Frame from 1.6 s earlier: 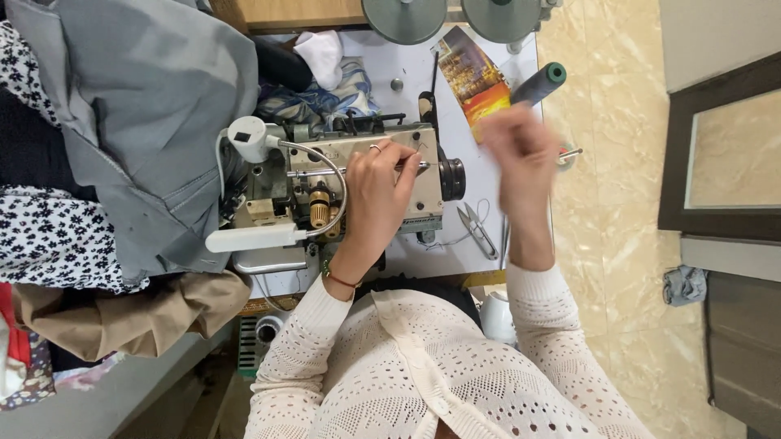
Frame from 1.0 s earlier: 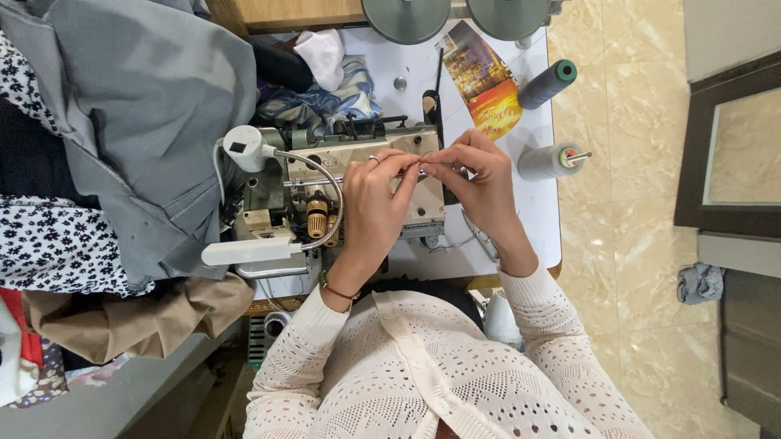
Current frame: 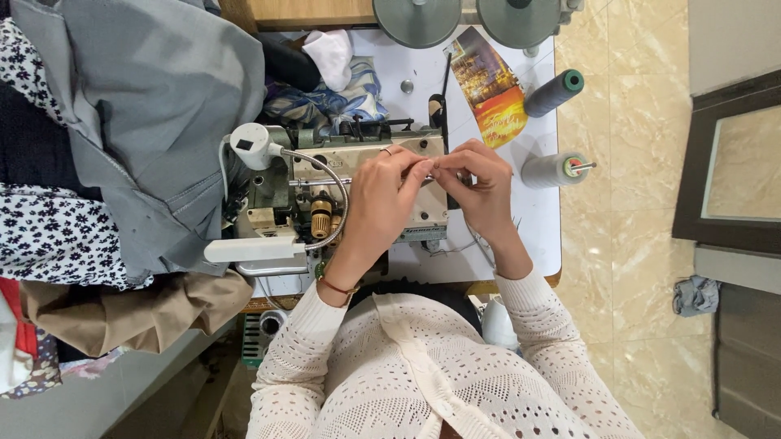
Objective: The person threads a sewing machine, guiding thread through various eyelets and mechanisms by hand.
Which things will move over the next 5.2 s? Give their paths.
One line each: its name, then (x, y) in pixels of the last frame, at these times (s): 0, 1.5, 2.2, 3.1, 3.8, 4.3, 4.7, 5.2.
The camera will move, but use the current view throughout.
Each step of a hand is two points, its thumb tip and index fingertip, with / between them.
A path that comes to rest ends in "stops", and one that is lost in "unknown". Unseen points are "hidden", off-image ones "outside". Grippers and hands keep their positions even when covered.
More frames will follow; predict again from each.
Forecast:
left hand: (431, 158)/(431, 169) (424, 165)/(426, 168) (419, 161)/(423, 164) (421, 160)/(425, 165) (421, 163)/(425, 168) (418, 165)/(421, 172) (416, 170)/(418, 171) (412, 172)/(426, 159)
right hand: (428, 166)/(430, 162) (426, 171)/(428, 163) (447, 172)/(448, 157) (431, 154)/(429, 155) (430, 166)/(429, 160) (428, 165)/(426, 164) (430, 164)/(429, 165) (431, 163)/(423, 167)

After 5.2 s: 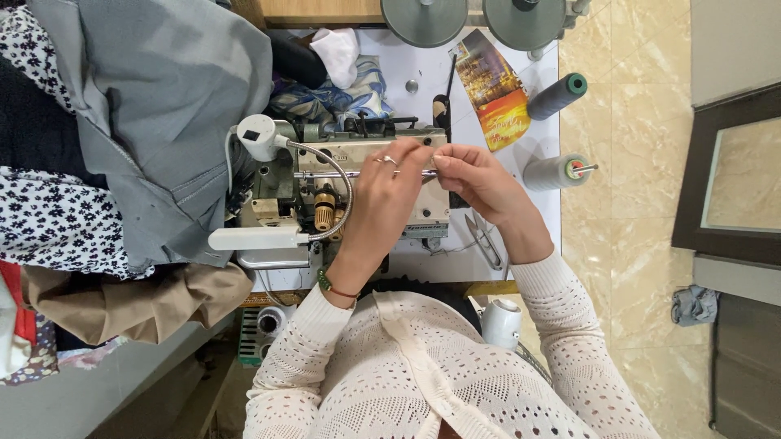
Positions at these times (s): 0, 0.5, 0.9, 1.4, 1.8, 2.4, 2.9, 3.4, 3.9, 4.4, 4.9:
thin sewing thread: (433, 155) (442, 151) (437, 155) (432, 162) (435, 161) (436, 166) (437, 165) (436, 172) stops

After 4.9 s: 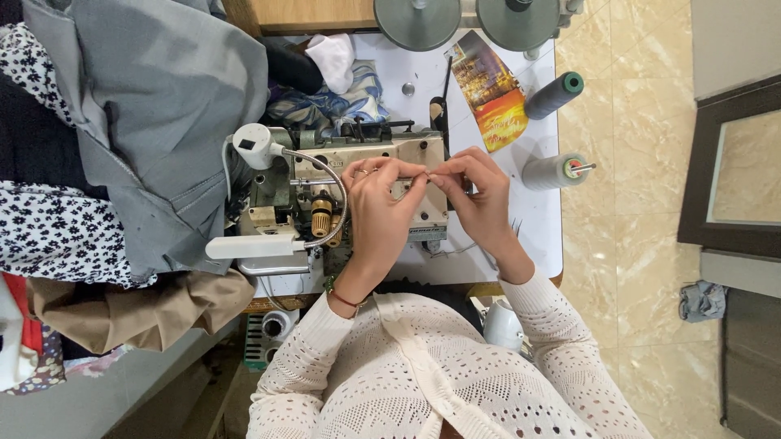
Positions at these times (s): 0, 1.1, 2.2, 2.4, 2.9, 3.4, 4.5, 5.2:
thin sewing thread: (428, 174) (422, 175) (426, 169) (423, 166) (424, 168) (432, 162) (435, 169) (490, 187)
left hand: (422, 174)/(426, 174) (415, 174)/(419, 173) (414, 175)/(420, 174) (416, 174)/(422, 173) (419, 174)/(422, 170) (416, 175)/(418, 171) (410, 177)/(412, 181) (472, 240)/(475, 230)
right hand: (430, 172)/(432, 172) (422, 176)/(422, 172) (441, 161)/(422, 163) (429, 161)/(413, 157) (423, 165)/(420, 161) (450, 161)/(447, 159) (459, 167)/(455, 165) (497, 181)/(492, 173)

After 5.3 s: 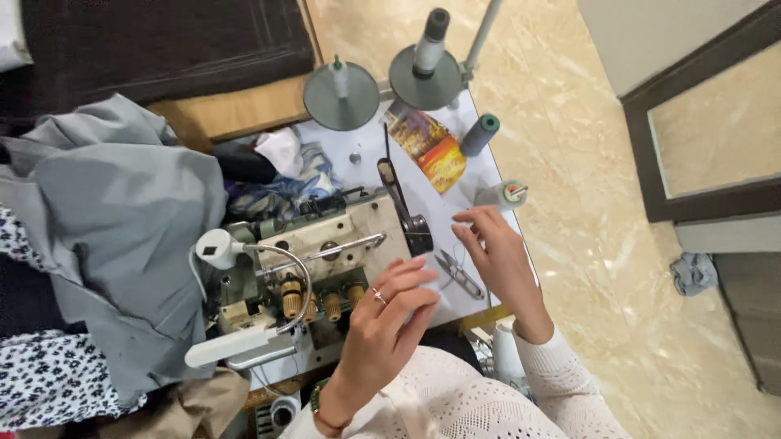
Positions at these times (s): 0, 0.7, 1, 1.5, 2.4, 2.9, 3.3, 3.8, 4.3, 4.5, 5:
thin sewing thread: (449, 234) (394, 188) (418, 164) (442, 149) (500, 94) (504, 96) (478, 200) (471, 95) (380, 173) (378, 176) (365, 219)
left hand: (431, 306)/(434, 300) (347, 390)/(338, 378) (327, 363)/(323, 354) (338, 340)/(336, 325) outside outside outside outside (376, 169)/(383, 162) (369, 175)/(374, 167) (354, 223)/(355, 209)
right hand: (457, 229)/(454, 225) (406, 181)/(403, 180) (446, 122)/(448, 135) (451, 134)/(450, 112) (544, 209)/(528, 200) (532, 204)/(515, 198) (497, 212)/(478, 204) (495, 195)/(484, 182) (375, 185)/(381, 175) (378, 179)/(384, 177) (349, 230)/(356, 228)

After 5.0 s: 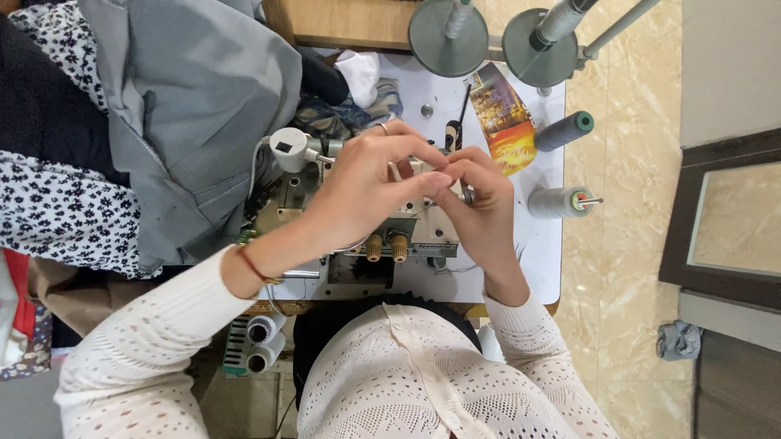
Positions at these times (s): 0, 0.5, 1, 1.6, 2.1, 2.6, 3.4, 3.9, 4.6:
white gooseneck lamp: (290, 272) (290, 272) (290, 272) (290, 272) (288, 246) (247, 238) (248, 213) stops
thin sewing thread: (447, 176) (424, 188) (386, 173) (402, 155) (351, 146) (347, 151) (389, 169) (390, 172) (401, 207)
left hand: (440, 175)/(442, 162) (425, 191)/(422, 192) (364, 261)/(350, 217) (390, 302)/(386, 281) (357, 259)/(338, 237) (311, 249)/(292, 220) (386, 173)/(381, 188) (374, 187)/(368, 199) (405, 248)/(394, 232)
right hand: (421, 181)/(429, 182) (415, 203)/(413, 162) (405, 159)/(400, 162) (405, 150)/(408, 152) (354, 141)/(311, 135) (349, 140)/(313, 150) (404, 168)/(378, 146) (407, 158)/(409, 161) (402, 191)/(405, 189)

